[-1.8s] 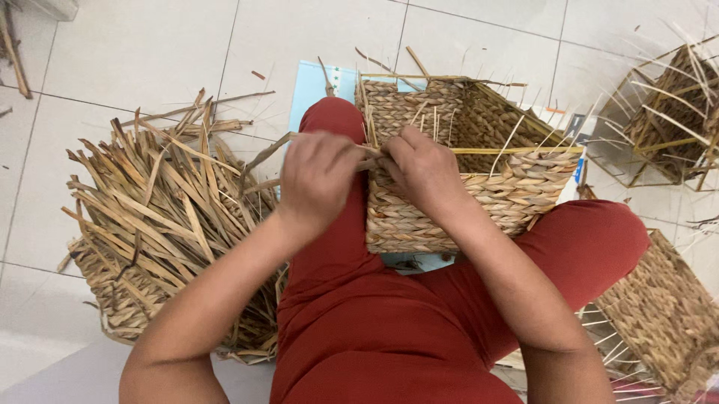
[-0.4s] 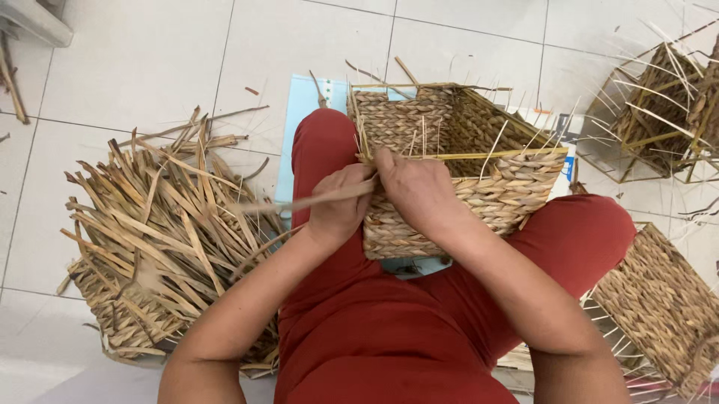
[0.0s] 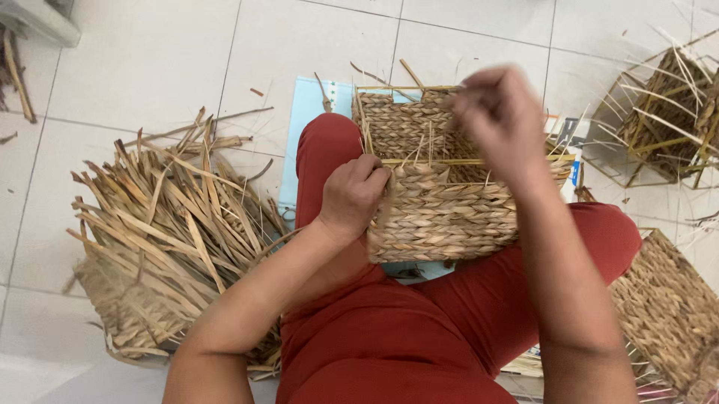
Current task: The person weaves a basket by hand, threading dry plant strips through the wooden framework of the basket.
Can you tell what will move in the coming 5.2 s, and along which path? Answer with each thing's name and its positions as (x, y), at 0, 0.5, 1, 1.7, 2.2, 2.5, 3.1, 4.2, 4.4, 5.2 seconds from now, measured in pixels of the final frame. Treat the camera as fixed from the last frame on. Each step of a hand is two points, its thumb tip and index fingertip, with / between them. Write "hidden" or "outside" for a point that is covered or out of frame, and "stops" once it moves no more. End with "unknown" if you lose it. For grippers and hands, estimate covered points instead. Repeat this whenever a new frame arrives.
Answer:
long dry plant strip: (372, 226) (443, 256) (408, 297) (457, 289) (451, 238) (448, 238) (331, 173) (311, 167) (319, 169) (231, 172)
left hand: (383, 176)/(382, 174) (384, 192)/(384, 186) (363, 180)/(365, 174) (365, 190)/(363, 180) (342, 181)/(335, 175) (309, 173)/(309, 170) (312, 167)/(312, 156) (257, 158)/(264, 152) (290, 161)/(287, 160) (293, 204)/(297, 196)
right hand: (452, 110)/(456, 89) (396, 173)/(385, 172) (388, 171)/(384, 170) (375, 183)/(381, 189) (382, 157)/(386, 160) (381, 154)/(386, 155) (434, 121)/(431, 119) (430, 168)/(430, 161) (406, 175)/(406, 163) (397, 168)/(382, 160)

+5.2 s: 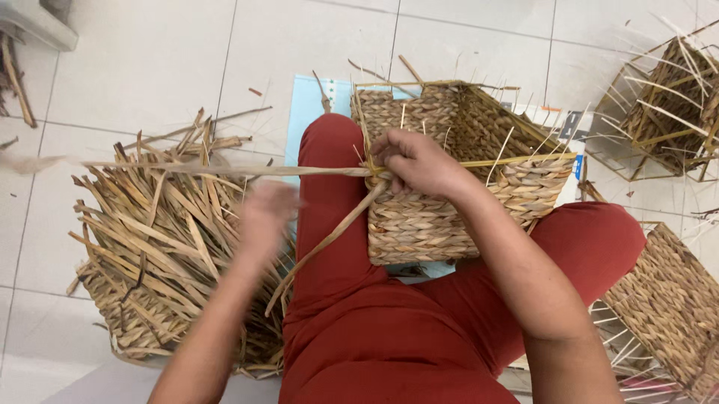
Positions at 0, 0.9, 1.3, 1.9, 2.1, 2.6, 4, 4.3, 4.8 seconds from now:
rectangular woven basket: (455, 175) (439, 187) (428, 193) (434, 190) (431, 190) (423, 197) (406, 203) stops
long dry plant strip: (225, 169) (313, 133) (440, 164) (482, 158) (474, 164) (468, 182) (458, 206) stops
dry plant strip with a wide end: (320, 245) (310, 221) (406, 280) (420, 266) (424, 272) (432, 277) (440, 285) stops
long pale plant strip: hidden hidden hidden hidden hidden hidden (101, 256) (392, 225) (393, 215)
left hand: (287, 201)/(291, 192) (371, 209)/(369, 199) (360, 148)/(357, 132) (340, 129)/(319, 121) (335, 130)/(315, 122) (338, 184)/(320, 163) (134, 262)/(140, 253) (359, 274)/(375, 272) (279, 244)/(280, 243)
right hand: (393, 161)/(377, 154) (408, 191)/(423, 189) (521, 205)/(532, 202) (557, 206)/(563, 203) (555, 205)/(563, 204) (532, 209)/(540, 209) (549, 203)/(550, 194) (406, 266)/(393, 250) (509, 194)/(511, 199)

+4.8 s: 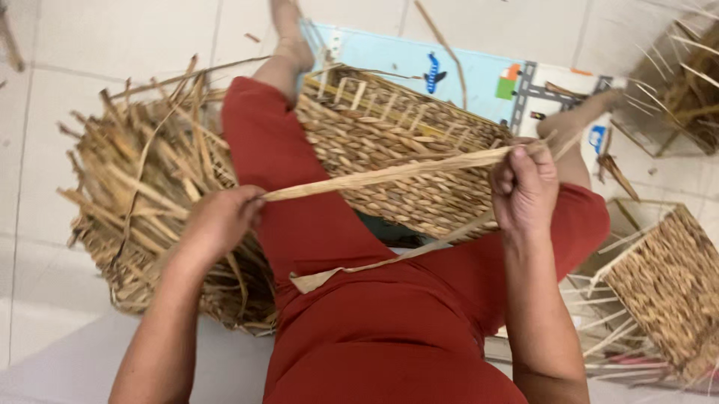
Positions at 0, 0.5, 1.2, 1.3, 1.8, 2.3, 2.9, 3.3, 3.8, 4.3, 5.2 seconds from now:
rectangular woven basket: (399, 151) (399, 151) (406, 162) (415, 161) (410, 156) (420, 155) (401, 156) (390, 156) (384, 152) (383, 152) (379, 155)
long dry plant strip: (460, 164) (460, 164) (489, 168) (578, 190) (655, 258) (503, 267) (478, 182) (470, 126) (445, 123) (382, 184) (383, 172)
dry plant strip with a wide end: (410, 254) (410, 254) (410, 254) (410, 254) (410, 254) (410, 254) (419, 247) (473, 212) (454, 222) (435, 233) (399, 96)
long pale plant strip: (388, 175) (344, 190) (366, 197) (378, 192) (380, 174) (413, 177) (453, 182) (350, 163) (329, 202) hidden hidden
left hand: (267, 207)/(270, 206) (477, 193)/(471, 187) (488, 201)/(485, 197) (503, 193)/(499, 187) (520, 183)/(525, 176) (524, 203)/(542, 183) (462, 185)/(468, 177) (455, 224)/(459, 225) (482, 205)/(496, 187) (451, 175)/(465, 170) (464, 168)/(465, 164)
right hand: (519, 150)/(521, 156) (501, 189)/(504, 182) (514, 193)/(523, 185) (536, 191)/(542, 188) (553, 199)/(556, 193) (538, 194)/(538, 176) (502, 189)/(502, 176) (502, 181)/(509, 176) (499, 176)/(505, 170) (502, 169)/(501, 161) (484, 171)/(488, 166)

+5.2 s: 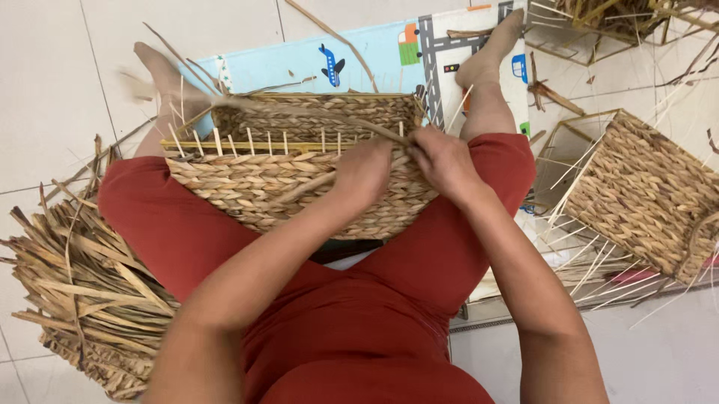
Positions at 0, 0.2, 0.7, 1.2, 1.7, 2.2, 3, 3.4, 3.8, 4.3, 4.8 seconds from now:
rectangular woven basket: (303, 166) (299, 163) (302, 163) (302, 160) (305, 163) (308, 163) (311, 162) (308, 164) (316, 161) stops
long dry plant strip: (306, 187) (284, 198) (228, 227) (244, 193) (261, 195) (257, 231) (244, 237) (370, 146) (298, 125) (334, 136) hidden
dry plant strip with a wide end: (286, 109) (296, 233) hidden hidden hidden hidden hidden hidden hidden hidden hidden
long pale plant strip: hidden hidden hidden (249, 160) (275, 109) (266, 139) (222, 183) (215, 189) (219, 187) (217, 236) (208, 238)
left hand: (392, 153)/(392, 147) (405, 156)/(400, 158) (369, 159)/(377, 148) (368, 156)/(365, 149) (369, 167)/(374, 159) (397, 161)/(390, 168) (380, 191)/(371, 189) (350, 164)/(346, 152) (374, 184)/(372, 177) (387, 168)/(385, 168) (351, 164)/(361, 154)
right hand: (411, 149)/(413, 143) (416, 154)/(416, 142) (406, 146)/(405, 138) (407, 138)/(408, 130) (393, 149)/(399, 145) (400, 148)/(403, 140) (398, 141)/(395, 136) (397, 141)/(401, 135) (386, 150)/(391, 144) (393, 154)/(395, 144) (391, 145)/(390, 140)

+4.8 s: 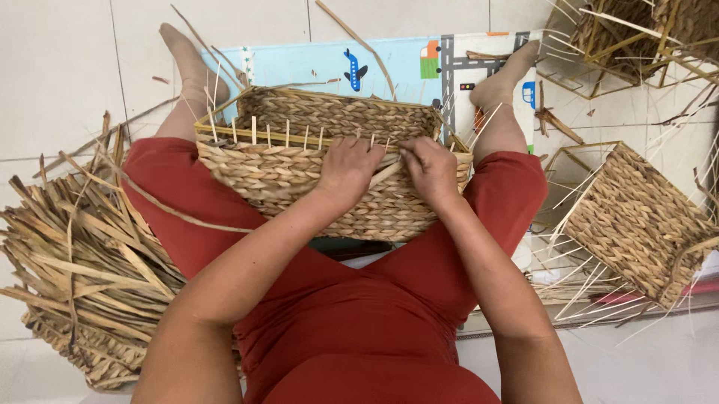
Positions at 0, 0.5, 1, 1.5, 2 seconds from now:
long pale plant strip: (213, 226) (250, 147) (320, 98) (310, 136) (286, 138)
left hand: (362, 167)/(374, 158) (360, 154)/(358, 147) (383, 164)/(385, 156) (388, 166)/(384, 167) (360, 163)/(367, 155)

